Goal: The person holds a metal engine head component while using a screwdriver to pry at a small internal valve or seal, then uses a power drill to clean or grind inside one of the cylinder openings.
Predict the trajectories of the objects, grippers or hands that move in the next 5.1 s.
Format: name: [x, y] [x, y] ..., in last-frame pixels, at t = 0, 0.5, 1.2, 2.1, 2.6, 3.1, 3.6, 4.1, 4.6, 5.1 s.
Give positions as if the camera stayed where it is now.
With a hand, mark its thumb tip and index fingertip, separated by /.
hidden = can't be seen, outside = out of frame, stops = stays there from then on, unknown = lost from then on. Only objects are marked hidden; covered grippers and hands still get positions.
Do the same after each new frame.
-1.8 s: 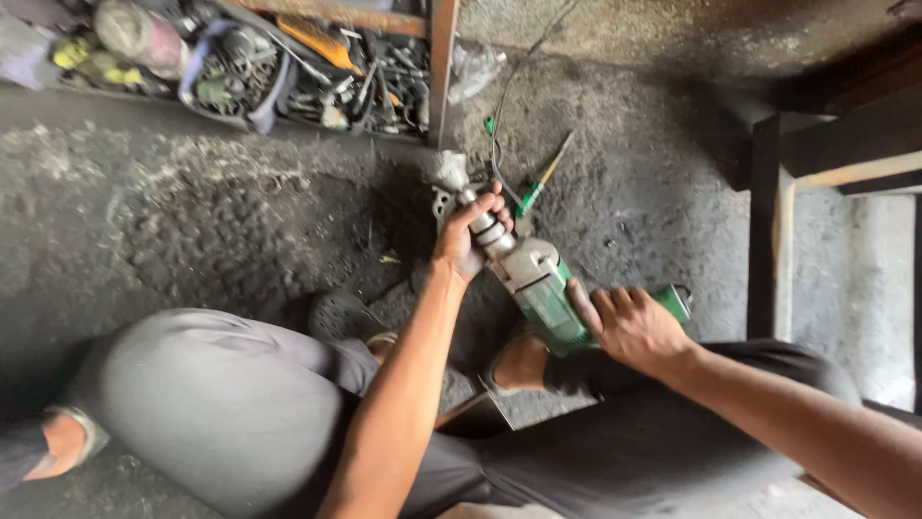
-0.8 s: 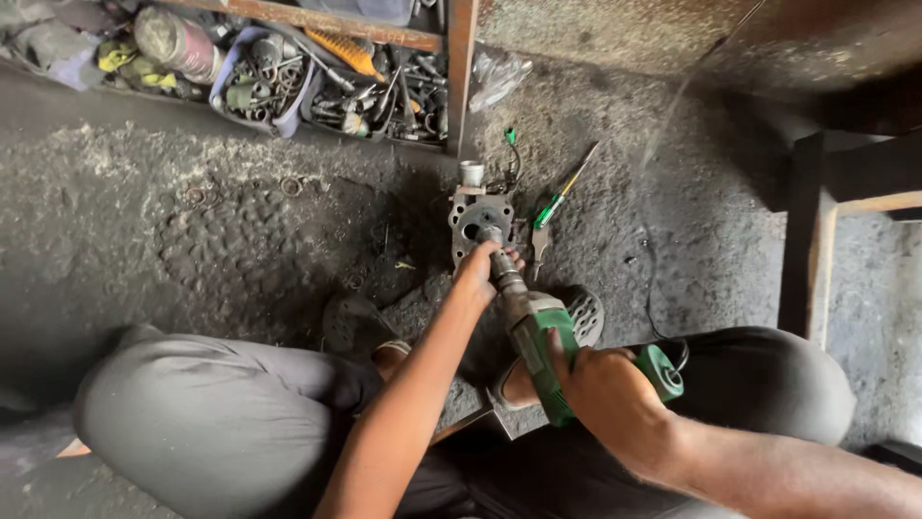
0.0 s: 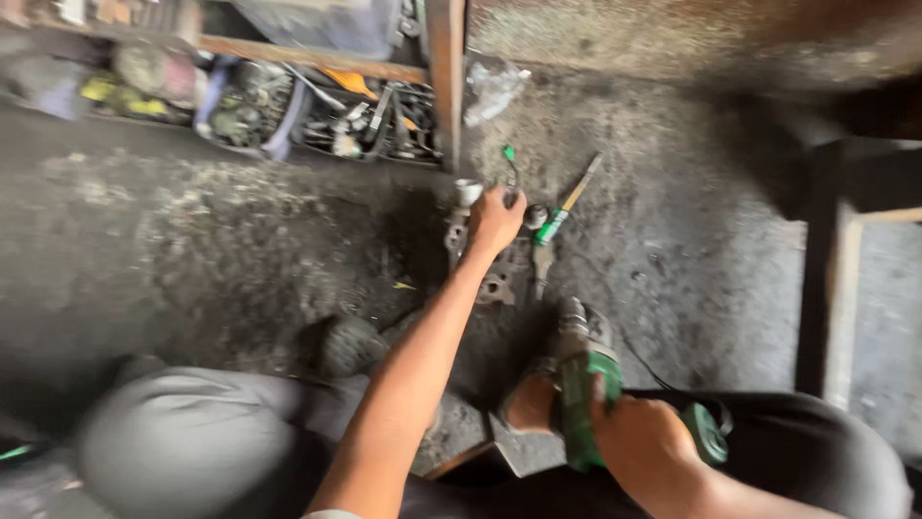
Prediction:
green power drill: [591, 392] [594, 403] [585, 398] [544, 404] [541, 403] [543, 408] [541, 404] [556, 385] [597, 294] [606, 201]
round wire brush bit: [534, 218] [623, 201] stops
long narrow brush bit: hidden hidden hidden [454, 289] [455, 271] [469, 293] [464, 305] [483, 272] [487, 268] [483, 258]
left hand: [522, 194]/[510, 197] [320, 91]/[291, 77] [255, 88]/[266, 83] [476, 301]/[483, 300] [472, 299]/[481, 296] [478, 306]/[493, 312] [509, 315]/[505, 323] [528, 289]/[528, 302] [472, 277]/[453, 280] [486, 298]/[455, 277]
right hand: [623, 436]/[600, 378] [621, 440]/[606, 396] [606, 444]/[598, 394] [602, 459]/[551, 405] [621, 465]/[552, 408] [609, 468]/[552, 409] [596, 459]/[546, 408] [625, 436]/[560, 355] [625, 346]/[631, 292] [646, 233]/[647, 227]

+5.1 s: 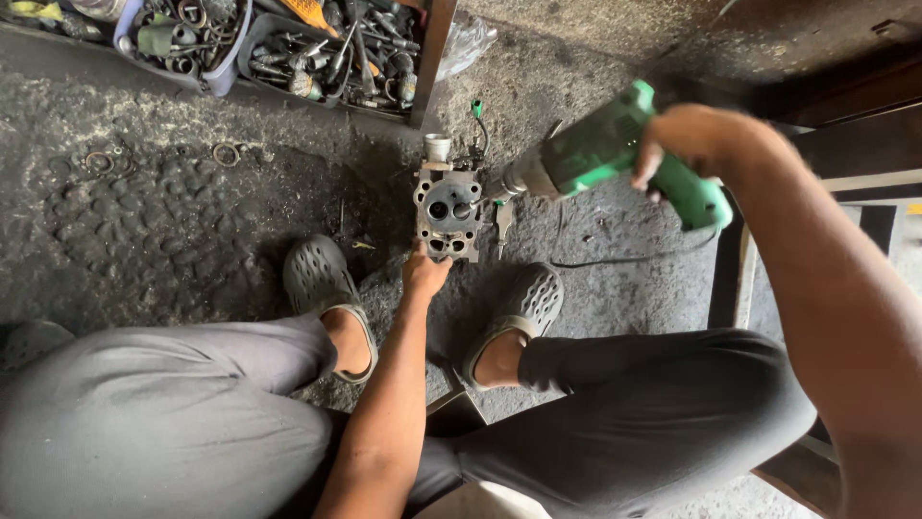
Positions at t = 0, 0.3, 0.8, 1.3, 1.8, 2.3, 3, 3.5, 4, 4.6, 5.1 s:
green power drill: [598, 150] [474, 159] [530, 146] [624, 209] [566, 281] [580, 305] [510, 332] [504, 338] [507, 298] [500, 289] [473, 316]
long narrow brush bit: [470, 206] [469, 205] [467, 202] [477, 209] [480, 222] [475, 223] [473, 216] [462, 222] [418, 151] [409, 152] [382, 178]
left hand: [449, 258]/[416, 236] [446, 258]/[414, 236] [448, 259]/[415, 236] [435, 263]/[415, 232] [427, 266]/[417, 252] [432, 265]/[423, 250] [452, 242]/[446, 251] [488, 256]/[483, 268] [480, 217]/[471, 216] [484, 217]/[466, 214] [436, 218]/[429, 226]
right hand: [637, 181]/[634, 177] [520, 168]/[514, 150] [577, 177]/[562, 126] [656, 233]/[641, 226] [621, 302]/[589, 243] [616, 327]/[576, 305] [546, 368]/[527, 316] [518, 383]/[493, 345] [537, 342]/[493, 317] [534, 339]/[485, 313] [494, 390]/[475, 318]

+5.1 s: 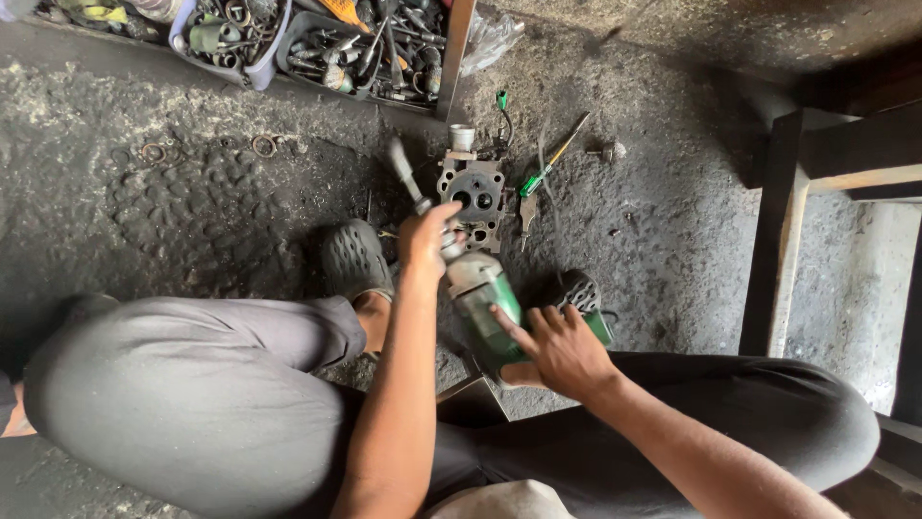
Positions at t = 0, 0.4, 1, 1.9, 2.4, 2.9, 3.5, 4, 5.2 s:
green power drill: [490, 306] [489, 348] [489, 345] [487, 361] [527, 321] [438, 244] [462, 174] [477, 320] [481, 282]
long narrow brush bit: [403, 166] hidden hidden [425, 286] [484, 212] [465, 201] [477, 202] [484, 202] [474, 190]
left hand: [456, 207]/[449, 215] [449, 292]/[443, 298] [452, 290]/[445, 298] [456, 290]/[457, 296] [517, 251]/[518, 255] [443, 207]/[457, 213] [435, 215]/[442, 223] [488, 251]/[492, 261] [468, 217]/[488, 231]
right hand: [509, 379]/[492, 307] [522, 357]/[490, 332] [519, 358]/[487, 331] [547, 395]/[495, 333] [548, 375]/[559, 303] [430, 272]/[428, 205] [500, 202]/[517, 167] [498, 362]/[492, 311] [503, 335]/[516, 254]

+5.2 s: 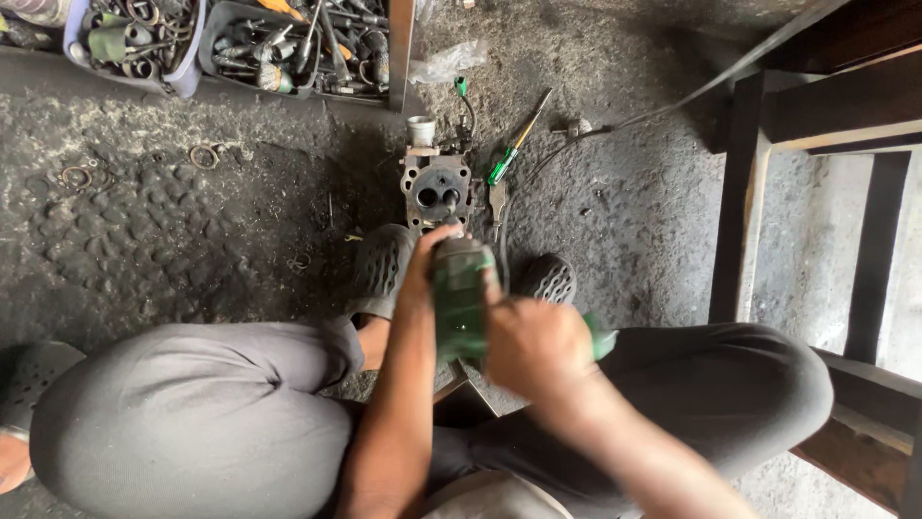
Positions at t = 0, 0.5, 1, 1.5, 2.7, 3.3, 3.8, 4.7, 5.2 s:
green power drill: [465, 300] [493, 300] [568, 312] [518, 227] [613, 161] [565, 273] [536, 310] [418, 278] [564, 125]
long narrow brush bit: [451, 203] [449, 210] [464, 248] [441, 210] [460, 204] [469, 213] [458, 207] stops
left hand: [447, 231]/[469, 244] [468, 225]/[480, 236] [511, 247]/[541, 253] [477, 231]/[501, 227] [491, 244]/[497, 251] [481, 228]/[496, 236] [496, 248]/[496, 252] [369, 173]/[341, 154] [349, 182]/[360, 182]
right hand: [493, 357]/[500, 269] [501, 376]/[537, 274] [612, 368]/[611, 276] [570, 262]/[541, 204] [647, 191]/[638, 180] [629, 304]/[600, 246] [563, 347]/[531, 324] [397, 344]/[420, 248] [583, 93]/[578, 116]

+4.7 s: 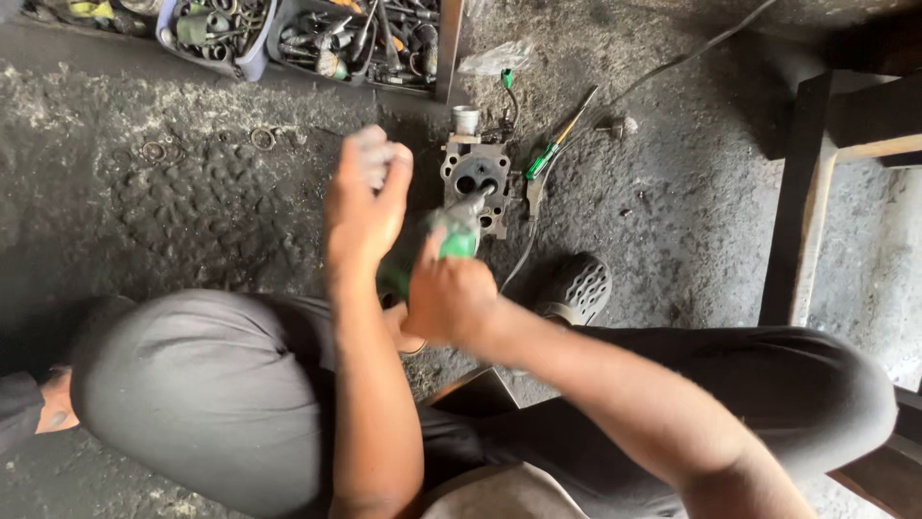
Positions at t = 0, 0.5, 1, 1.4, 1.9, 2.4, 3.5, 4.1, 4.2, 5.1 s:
green power drill: [444, 257] [599, 111] [608, 204] [514, 319] [513, 324] [526, 320] [437, 258] [580, 116] [579, 115] [522, 314]
long narrow brush bit: [486, 190] [482, 190] [484, 191] [482, 197] [475, 204] [564, 173] [483, 181] [476, 176] [479, 173] [486, 196]
left hand: [404, 150]/[380, 133] [385, 159]/[396, 161] [475, 209]/[495, 224] [503, 239]/[501, 248] [505, 253]/[502, 254] [547, 248]/[533, 241] [453, 226]/[452, 206] [442, 196]/[453, 207] [439, 193]/[450, 205] [506, 233]/[511, 243]
right hand: [420, 318]/[449, 227] [618, 78]/[614, 103] [623, 251]/[617, 226] [545, 370]/[512, 324] [523, 369]/[497, 335] [530, 377]/[520, 319] [433, 323]/[476, 240] [597, 124]/[579, 130] [601, 141]/[585, 143] [558, 364]/[527, 279]

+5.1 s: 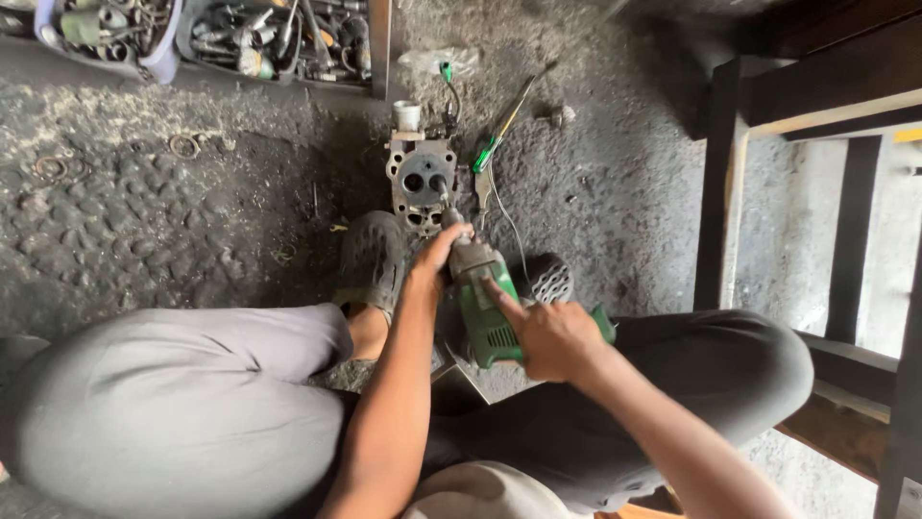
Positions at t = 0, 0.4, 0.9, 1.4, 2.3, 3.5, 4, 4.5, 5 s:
green power drill: [488, 306] [465, 280] [502, 332] [453, 327] [465, 318] [471, 302] [457, 289] [536, 215] [593, 182]
long narrow brush bit: [441, 190] [452, 181] [440, 216] [391, 247] [381, 245] [353, 234] [321, 215] [437, 121] [571, 66]
left hand: [466, 225]/[472, 234] [450, 212]/[462, 219] [472, 245]/[474, 249] [421, 261]/[418, 268] [425, 262]/[423, 265] [407, 241]/[406, 248] [393, 226]/[383, 230] [446, 188]/[411, 168] [452, 193]/[436, 192]
right hand: [527, 352]/[489, 272] [481, 342]/[502, 252] [552, 378]/[511, 305] [508, 366]/[460, 302] [501, 356]/[453, 300] [513, 317]/[465, 299] [500, 303]/[447, 297] [609, 245]/[536, 220] [608, 215]/[586, 177]

